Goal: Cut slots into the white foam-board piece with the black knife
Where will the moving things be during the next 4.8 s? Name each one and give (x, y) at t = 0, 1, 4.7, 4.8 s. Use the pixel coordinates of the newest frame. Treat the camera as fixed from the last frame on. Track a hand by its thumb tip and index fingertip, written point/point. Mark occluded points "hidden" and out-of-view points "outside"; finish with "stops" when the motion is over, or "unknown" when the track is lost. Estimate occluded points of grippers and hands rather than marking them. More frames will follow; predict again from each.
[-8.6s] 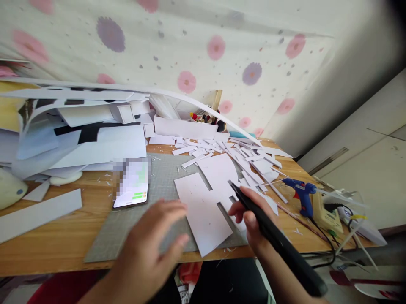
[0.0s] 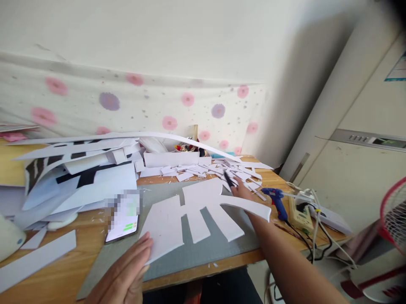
black utility knife: (228, 180) (231, 215) (197, 214) (197, 215)
slotted white foam-board piece: (193, 209) (191, 221) hidden (197, 217)
left hand: (140, 263)/(151, 250) (187, 275)/(194, 272) unknown
right hand: (233, 188)/(230, 180) (224, 215)/(228, 207) (180, 213)/(182, 208) (179, 215)/(181, 209)

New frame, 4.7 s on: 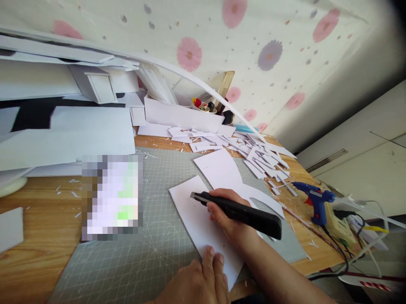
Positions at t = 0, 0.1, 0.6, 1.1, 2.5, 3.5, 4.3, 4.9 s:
black utility knife: (237, 212) (237, 215) (235, 224) (240, 233) (278, 296) (248, 212) (242, 219) (260, 243)
right hand: (207, 205)/(209, 196) (205, 206)/(208, 197) (206, 213)/(205, 202) (210, 221)/(208, 207) (232, 266)/(231, 245) (218, 203)/(217, 192) (215, 209)/(214, 198) (227, 228)/(226, 215)

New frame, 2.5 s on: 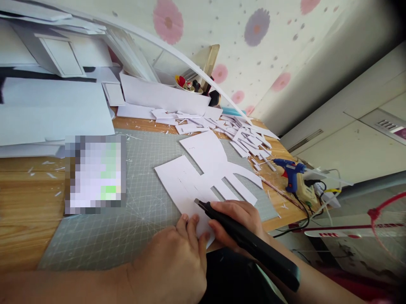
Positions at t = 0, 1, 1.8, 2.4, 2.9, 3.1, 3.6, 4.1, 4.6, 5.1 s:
black utility knife: (245, 239) (227, 182) (222, 188) (236, 205) (248, 224) (252, 228) (266, 240) (273, 204) (259, 194) (243, 182)
left hand: (198, 253)/(206, 233) (194, 246)/(207, 230) (199, 243)/(209, 230) (202, 247)/(210, 229) (203, 249)/(209, 230) (202, 250)/(209, 230) (199, 250)/(208, 230) (199, 244)/(207, 229) (203, 241)/(205, 231) (201, 258)/(208, 236)
right hand: (211, 225)/(210, 208) (200, 177)/(199, 168) (198, 183)/(197, 173) (208, 197)/(208, 186) (218, 213)/(217, 199) (221, 217)/(219, 202) (229, 227)/(227, 212) (248, 197)/(240, 183) (224, 193)/(224, 189) (212, 183)/(219, 194)

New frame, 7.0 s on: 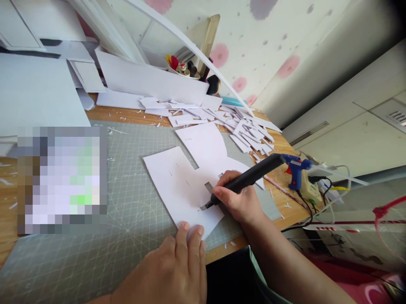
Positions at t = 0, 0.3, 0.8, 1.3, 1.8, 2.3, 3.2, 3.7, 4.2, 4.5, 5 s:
black utility knife: (245, 180) (243, 179) (208, 139) (204, 143) (203, 142) (205, 141) (206, 139) (231, 139) (223, 158) (217, 163) (213, 169)
left hand: (187, 260)/(203, 243) (186, 264)/(204, 245) (193, 256)/(203, 240) (193, 234)/(192, 198) (186, 236)/(185, 191) (186, 236)/(186, 191) (185, 237)/(185, 191) (187, 236)/(186, 189) (182, 248)/(186, 191) (181, 245)/(187, 193) (181, 240)/(187, 194)
right hand: (210, 189)/(218, 194) (211, 188)/(219, 192) (184, 138)/(198, 152) (174, 143)/(186, 154) (172, 146)/(184, 154) (177, 143)/(188, 151) (181, 142)/(191, 151) (200, 140)/(206, 146) (191, 156)/(199, 152) (186, 161)/(189, 158) (182, 166)/(185, 162)

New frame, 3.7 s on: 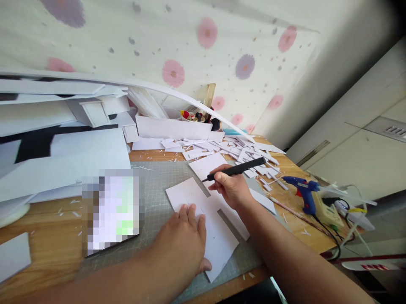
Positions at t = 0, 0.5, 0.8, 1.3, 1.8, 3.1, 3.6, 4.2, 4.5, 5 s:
black utility knife: (235, 170) (231, 185) (226, 189) (224, 195) (224, 207) (254, 248) (275, 267) (228, 196) (221, 200) (220, 201)
left hand: (206, 265)/(202, 216) (203, 279)/(202, 217) (202, 276)/(203, 220) (201, 271)/(203, 221) (201, 263)/(203, 221) (204, 263)/(198, 217) (198, 253)/(196, 216) (198, 261)/(198, 223) (196, 278)/(201, 236) (197, 279)/(204, 236)
right hand: (211, 172)/(216, 176) (205, 185)/(210, 181) (201, 189)/(204, 186) (198, 194)/(200, 190) (199, 203)/(201, 199) (221, 234)/(224, 231) (233, 250)/(234, 241) (199, 190)/(200, 183) (194, 196)/(195, 191) (193, 198)/(193, 194)

